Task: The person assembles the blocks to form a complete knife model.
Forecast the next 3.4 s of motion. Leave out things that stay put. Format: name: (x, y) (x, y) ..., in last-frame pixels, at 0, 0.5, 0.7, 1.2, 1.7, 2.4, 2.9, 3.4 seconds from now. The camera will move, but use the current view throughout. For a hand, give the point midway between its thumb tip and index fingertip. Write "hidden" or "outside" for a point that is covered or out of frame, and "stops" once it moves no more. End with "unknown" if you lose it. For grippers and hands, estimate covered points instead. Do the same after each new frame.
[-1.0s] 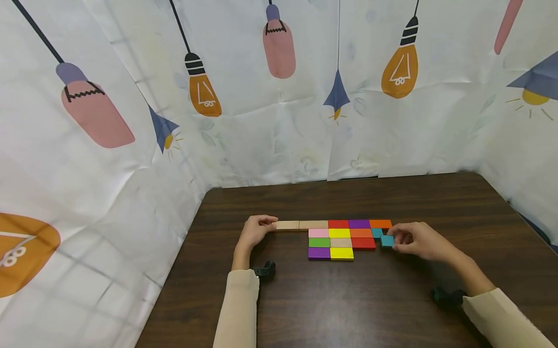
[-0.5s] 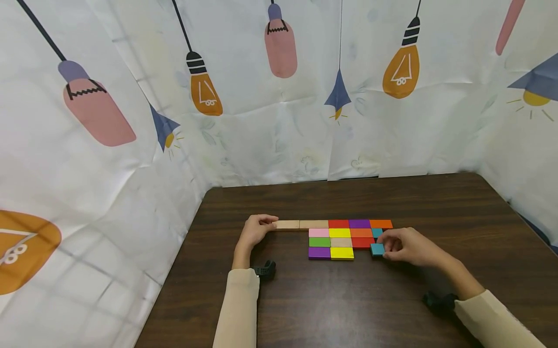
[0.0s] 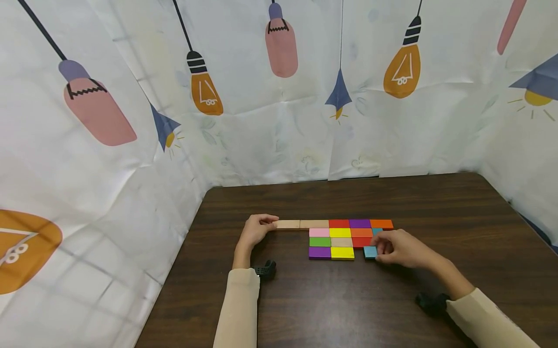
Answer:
right hand: (369, 257) (366, 257) (366, 257) (363, 256) stops

